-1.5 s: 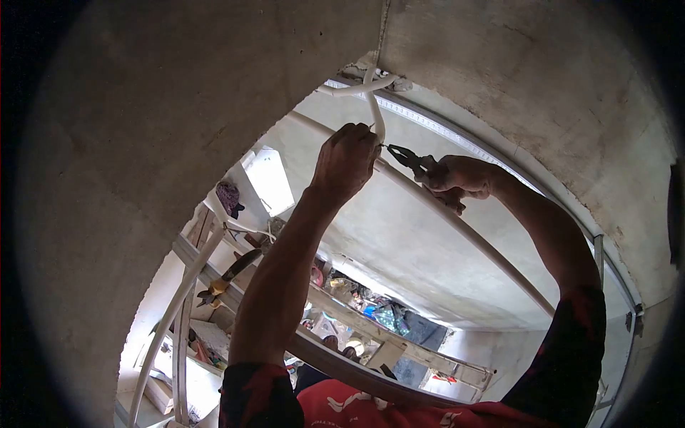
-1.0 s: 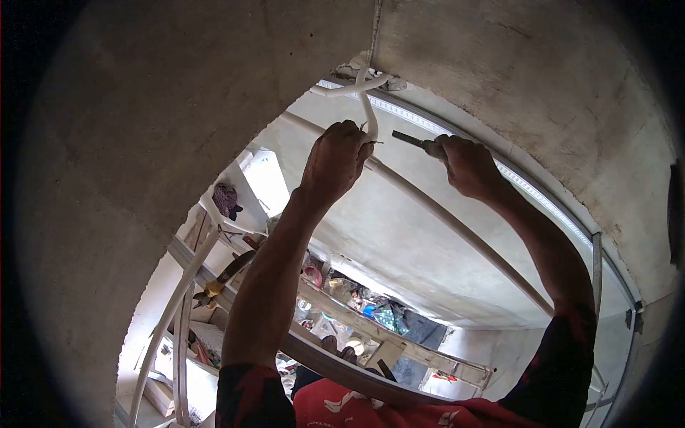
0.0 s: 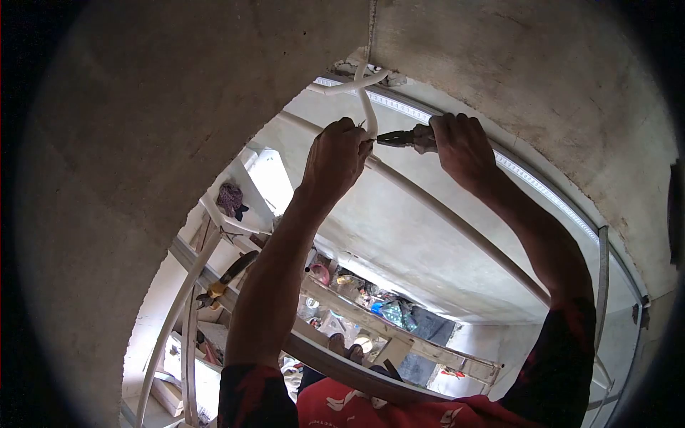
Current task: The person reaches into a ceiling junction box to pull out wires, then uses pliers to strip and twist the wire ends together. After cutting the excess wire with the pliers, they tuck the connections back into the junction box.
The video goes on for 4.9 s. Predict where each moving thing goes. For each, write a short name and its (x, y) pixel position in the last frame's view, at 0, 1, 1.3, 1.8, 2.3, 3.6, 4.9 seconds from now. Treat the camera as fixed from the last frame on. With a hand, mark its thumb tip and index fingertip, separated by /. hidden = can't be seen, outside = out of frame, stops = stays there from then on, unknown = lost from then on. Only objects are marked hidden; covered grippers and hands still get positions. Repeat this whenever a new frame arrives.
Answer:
dark combination pliers: (415, 138) (430, 136) (424, 138) (421, 138) (426, 151) (564, 322) (502, 336)
left hand: (370, 140)/(365, 137) (376, 141)/(373, 136) (376, 140)/(372, 136) (375, 140)/(373, 134) (373, 142)/(370, 137) (357, 138)/(364, 127) (353, 150)/(360, 133)
right hand: (439, 132)/(440, 123) (455, 143)/(443, 122) (449, 139)/(443, 119) (443, 138)/(443, 121) (437, 164)/(444, 162) (558, 335)/(564, 321) (508, 342)/(511, 329)

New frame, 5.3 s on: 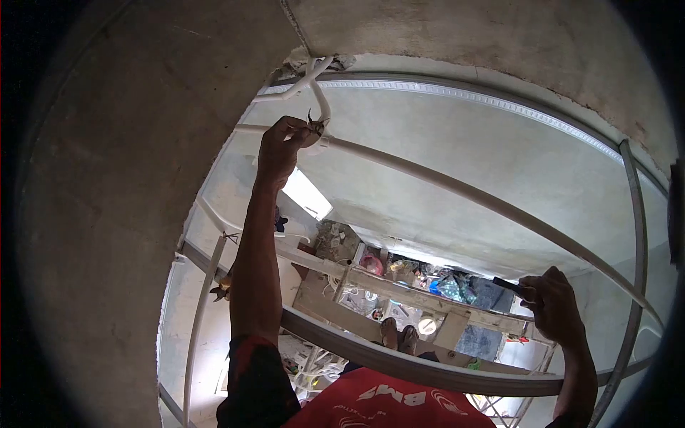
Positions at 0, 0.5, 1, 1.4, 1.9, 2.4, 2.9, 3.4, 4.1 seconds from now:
dark combination pliers: (519, 290) (518, 293) (517, 293) (515, 295) (515, 293) (511, 299) stops
left hand: (309, 129)/(307, 125) (310, 123)/(306, 121) (301, 115)/(306, 120) (299, 117)/(303, 121) (299, 116)/(308, 122) (292, 119)/(296, 115) (312, 121)/(306, 109) (296, 130)/(296, 133) (295, 123)/(295, 124)
right hand: (525, 294)/(526, 280) (525, 299)/(524, 284) (521, 298)/(522, 285) (519, 300)/(519, 286) (521, 302)/(519, 285) (517, 308)/(516, 291) stops

